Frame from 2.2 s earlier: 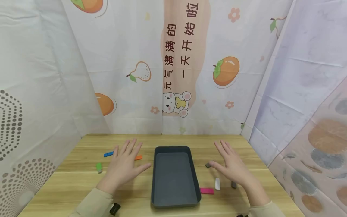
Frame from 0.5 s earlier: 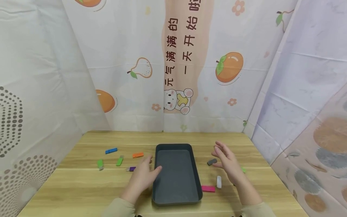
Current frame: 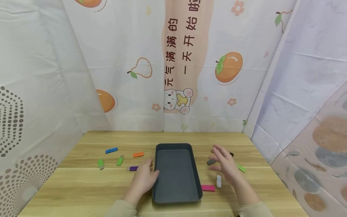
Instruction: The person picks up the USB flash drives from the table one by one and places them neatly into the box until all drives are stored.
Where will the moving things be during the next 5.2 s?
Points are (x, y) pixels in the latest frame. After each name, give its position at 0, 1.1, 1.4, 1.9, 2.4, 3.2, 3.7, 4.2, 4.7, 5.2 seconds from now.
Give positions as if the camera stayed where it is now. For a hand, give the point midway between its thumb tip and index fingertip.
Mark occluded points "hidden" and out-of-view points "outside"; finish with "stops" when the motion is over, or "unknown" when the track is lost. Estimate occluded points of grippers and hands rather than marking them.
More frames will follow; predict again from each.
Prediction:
right hand: (213, 148) (208, 153) (208, 151) (211, 155) (213, 160) (213, 163) (213, 164) (213, 164) (214, 165) (214, 161)

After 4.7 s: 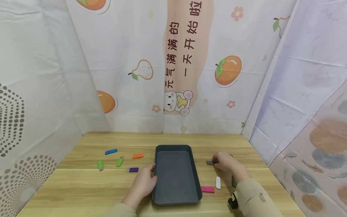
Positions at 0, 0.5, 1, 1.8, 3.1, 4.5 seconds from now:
gray USB flash drive: (210, 163) (210, 159) (206, 149) (189, 140) (170, 142) (163, 153)
right hand: (214, 166) (214, 162) (209, 153) (191, 144) (171, 144) (165, 154)

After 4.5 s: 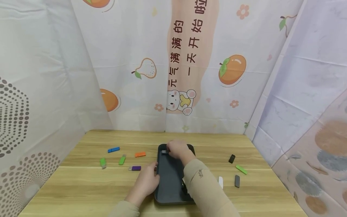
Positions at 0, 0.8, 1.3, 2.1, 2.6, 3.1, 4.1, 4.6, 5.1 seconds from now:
right hand: (168, 154) (166, 155) (166, 155) (167, 146) (173, 138) (180, 133) (199, 132) (211, 136) (221, 142)

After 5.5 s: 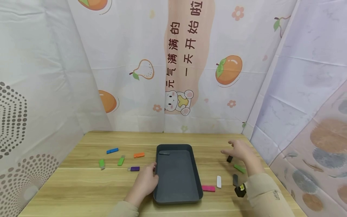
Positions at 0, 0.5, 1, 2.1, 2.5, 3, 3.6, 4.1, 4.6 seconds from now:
right hand: (225, 148) (230, 154) (233, 164) (230, 165) (231, 164) stops

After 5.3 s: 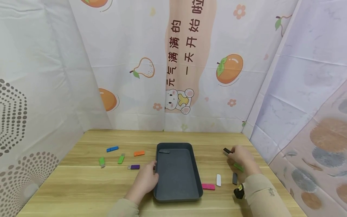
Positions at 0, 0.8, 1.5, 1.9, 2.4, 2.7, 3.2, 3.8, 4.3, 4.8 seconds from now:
black USB flash drive: (227, 151) (226, 140) (221, 137) (218, 136) (212, 133) (207, 131) (200, 130) (189, 130) (181, 132) (175, 135)
right hand: (230, 157) (229, 143) (223, 140) (220, 138) (214, 136) (209, 134) (202, 133) (190, 133) (182, 135) (176, 138)

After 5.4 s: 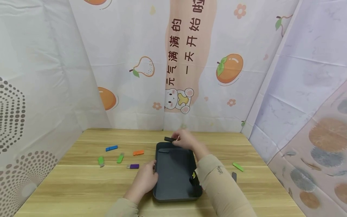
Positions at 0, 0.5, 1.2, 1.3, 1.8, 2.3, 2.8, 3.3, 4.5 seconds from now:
black USB flash drive: (170, 139) (166, 143) (164, 147) (164, 148) (164, 150) (163, 151) stops
right hand: (170, 142) (167, 146) (166, 150) (166, 151) (164, 153) (163, 155) (164, 155) (164, 156) (163, 149)

